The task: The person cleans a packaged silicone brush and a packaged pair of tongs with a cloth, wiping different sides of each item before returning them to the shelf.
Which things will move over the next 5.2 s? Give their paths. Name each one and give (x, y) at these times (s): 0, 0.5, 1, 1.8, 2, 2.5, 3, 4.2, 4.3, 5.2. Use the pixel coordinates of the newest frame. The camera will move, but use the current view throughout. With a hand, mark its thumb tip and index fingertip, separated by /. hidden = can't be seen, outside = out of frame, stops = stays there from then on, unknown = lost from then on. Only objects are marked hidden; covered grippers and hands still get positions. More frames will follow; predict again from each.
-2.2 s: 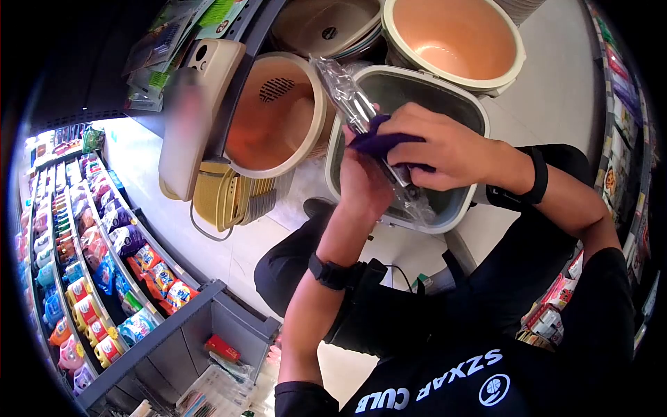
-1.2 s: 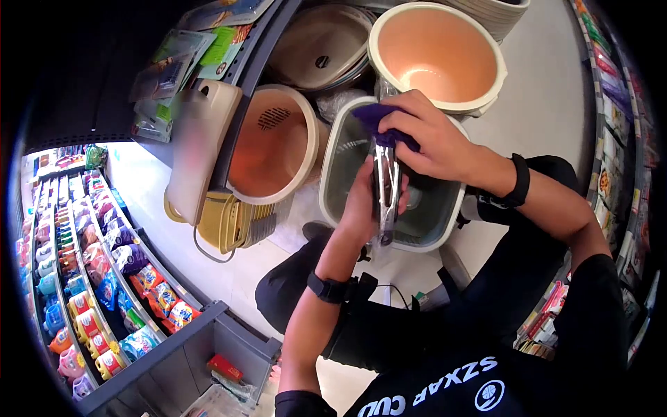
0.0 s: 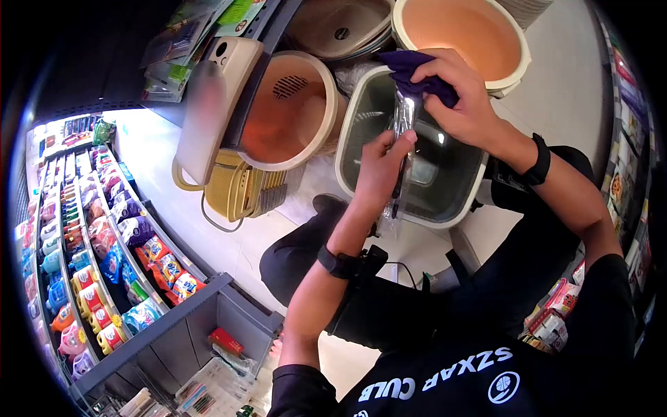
metal tongs in clear plastic wrap: (402, 141) (394, 151) (389, 156) (397, 147) (395, 147) (399, 136) (401, 140) (389, 154) (389, 154) (385, 141)
purple cloth: (417, 75) (410, 84) (408, 86) (405, 73) (395, 77) (399, 64) (407, 81) (395, 92) (393, 93) (404, 64)
left hand: (407, 133)/(414, 143) (401, 145)/(402, 160) (397, 151)/(396, 166) (404, 140)/(395, 163) (406, 134)/(397, 159) (408, 125)/(399, 150) (415, 139)/(398, 155) (402, 155)/(387, 166) (402, 155)/(386, 165) (399, 159)/(385, 155)
right hand: (434, 95)/(420, 77) (429, 102)/(415, 86) (426, 105)/(411, 88) (419, 94)/(405, 75) (412, 93)/(398, 76) (416, 84)/(399, 67) (427, 99)/(414, 82) (418, 112)/(402, 100) (417, 112)/(400, 102) (422, 85)/(410, 70)

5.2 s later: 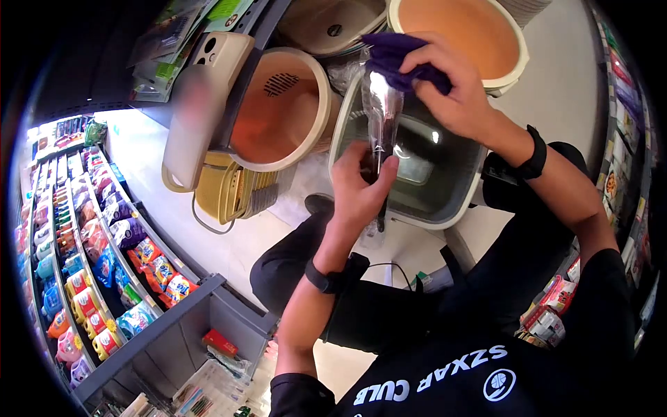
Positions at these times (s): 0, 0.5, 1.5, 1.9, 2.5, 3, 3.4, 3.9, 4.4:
metal tongs in clear plastic wrap: (380, 141) (384, 155) (392, 142) (393, 135) (393, 162) (392, 167) (391, 165) (390, 162) (386, 164)
purple cloth: (402, 60) (426, 50) (433, 92) (439, 84) (404, 90) (397, 100) (396, 100) (404, 91) (402, 95)
left hand: (396, 159)/(380, 155) (367, 157)/(401, 172) (353, 138)/(411, 152) (360, 135)/(404, 146) (376, 137)/(401, 131) (378, 140)/(400, 133) (376, 138)/(399, 128) (377, 139)/(400, 131) (369, 137)/(400, 137)
right hand: (421, 83)/(408, 68) (439, 70)/(428, 53) (445, 71)/(410, 56) (454, 60)/(419, 45) (425, 109)/(400, 93) (425, 115)/(402, 102) (426, 116)/(400, 105) (427, 109)/(404, 95) (423, 114)/(404, 102)

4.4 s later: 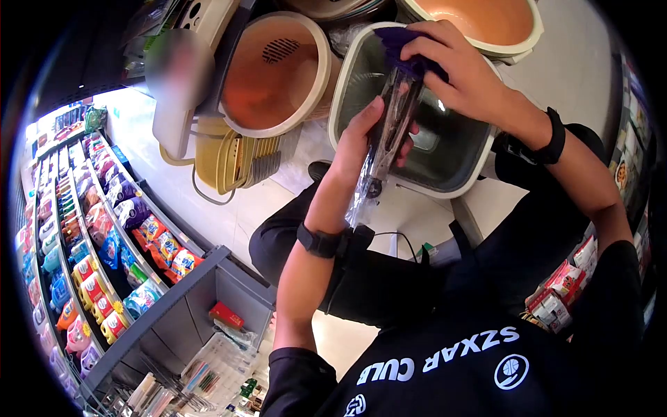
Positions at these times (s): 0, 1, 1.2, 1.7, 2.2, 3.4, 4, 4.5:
metal tongs in clear plastic wrap: (391, 125) (388, 137) (393, 131) (392, 138) (393, 134) (393, 127) (390, 120) (381, 126)
purple cloth: (407, 51) (401, 69) (407, 54) (400, 74) (406, 62) (397, 49) (417, 42) (419, 48)
left hand: (372, 96)/(406, 97) (378, 98)/(407, 99) (380, 99)/(407, 94) (387, 102)/(406, 111) (388, 104)/(405, 116) (394, 96)/(404, 93) (373, 98)/(400, 108) (363, 105)/(392, 97)
right hand: (432, 73)/(410, 58) (429, 82)/(406, 67) (431, 76)/(409, 59) (430, 87)/(406, 73) (432, 81)/(407, 65) (423, 66)/(398, 48) (439, 60)/(418, 40) (447, 66)/(421, 47)

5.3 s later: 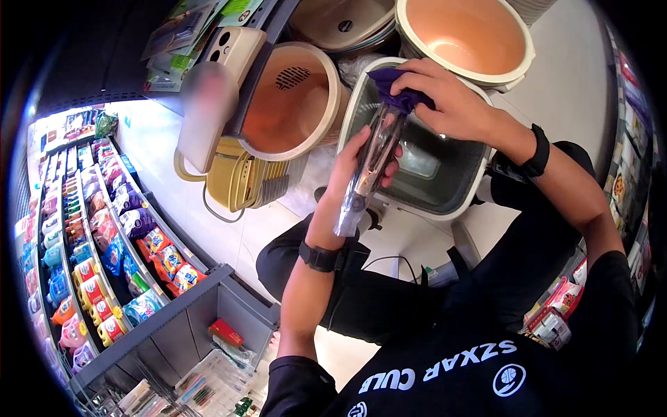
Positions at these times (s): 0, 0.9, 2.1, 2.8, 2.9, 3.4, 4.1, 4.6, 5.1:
metal tongs in clear plastic wrap: (376, 150) (379, 151) (390, 133) (387, 137) (388, 137) (388, 145) (389, 144) (386, 146) (389, 150)
purple cloth: (398, 90) (398, 86) (415, 54) (408, 65) (412, 58) (403, 85) (407, 79) (390, 126) (414, 64)
left hand: (364, 126)/(390, 118) (363, 131)/(390, 123) (402, 156)/(389, 123) (400, 156)/(384, 120) (402, 157)/(380, 120) (403, 158)/(377, 128) (401, 159)/(379, 130) (399, 158)/(375, 130) (387, 148)/(399, 141)
right hand: (423, 107)/(398, 93) (420, 102)/(400, 88) (436, 74)/(415, 53) (433, 80)/(412, 61) (435, 76)/(415, 58) (430, 102)/(407, 87) (430, 94)/(411, 79) (420, 140)/(397, 129) (432, 77)/(411, 58)

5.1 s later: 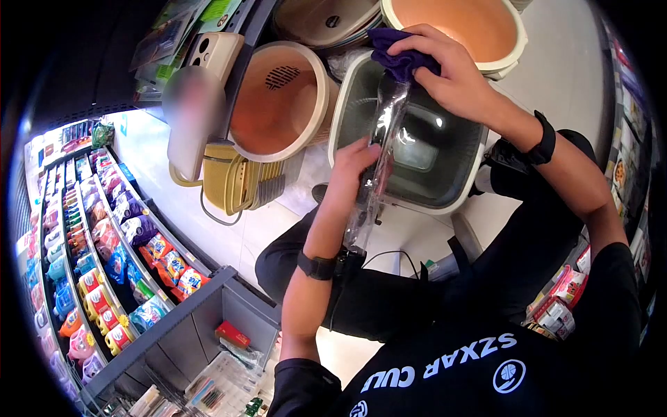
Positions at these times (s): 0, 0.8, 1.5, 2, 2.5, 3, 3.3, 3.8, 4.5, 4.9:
metal tongs in clear plastic wrap: (380, 146) (370, 147) (370, 144) (370, 144) (370, 145) (366, 152) (369, 154) (372, 151) (367, 149) (367, 139)
purple cloth: (400, 55) (390, 73) (384, 92) (385, 87) (385, 81) (377, 105) (375, 126) (392, 80) (376, 86) (403, 43)
left hand: (377, 144)/(390, 136) (352, 129)/(395, 127) (347, 127)/(390, 124) (348, 126)/(391, 122) (350, 127)/(391, 123) (348, 129)/(387, 134) (353, 136)/(388, 144) (354, 143)/(391, 137) (350, 131)/(389, 123) (347, 128)/(403, 118)
right hand: (420, 68)/(397, 50) (422, 90)/(392, 76) (419, 103)/(388, 94) (419, 100)/(387, 90) (421, 97)/(389, 85) (413, 122)/(381, 111) (413, 144)/(380, 136) (420, 96)/(388, 78) (406, 100)/(370, 85) (426, 56)/(394, 36)

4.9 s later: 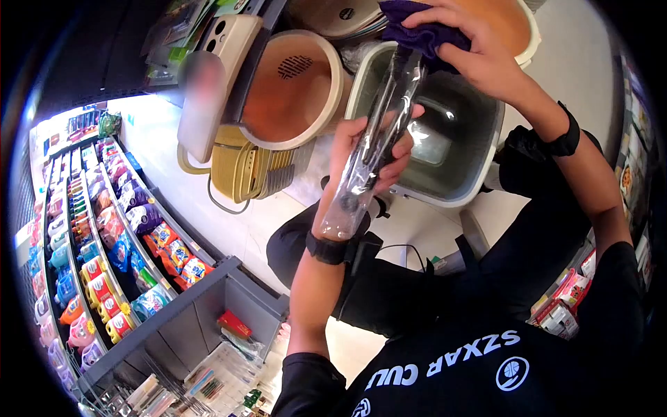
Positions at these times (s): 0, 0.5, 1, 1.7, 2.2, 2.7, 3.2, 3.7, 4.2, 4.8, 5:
metal tongs in clear plastic wrap: (384, 127) (388, 119) (381, 117) (377, 126) (379, 136) (373, 137) (381, 135) (385, 139) stops
purple cloth: (422, 33) (439, 40) (444, 43) (426, 37) (405, 59) (420, 64) (415, 75) (411, 83) (421, 69) (413, 84) (415, 76)
left hand: (363, 114)/(419, 108) (362, 120)/(419, 112) (359, 122)/(412, 110) (358, 111)/(411, 103) (365, 106)/(409, 104) (354, 109)/(403, 112) (365, 113)/(406, 112) (369, 116)/(406, 126) (372, 115)/(408, 120) (380, 122)/(407, 133) (377, 119)/(405, 130)
right hand: (444, 48)/(413, 26) (450, 49)/(423, 25) (450, 46)/(424, 24) (441, 57)/(417, 27) (430, 73)/(397, 57) (452, 80)/(418, 66) (444, 92)/(417, 79) (447, 97)/(417, 87) (446, 89)/(421, 74) (441, 100)/(420, 85) (442, 95)/(418, 79)

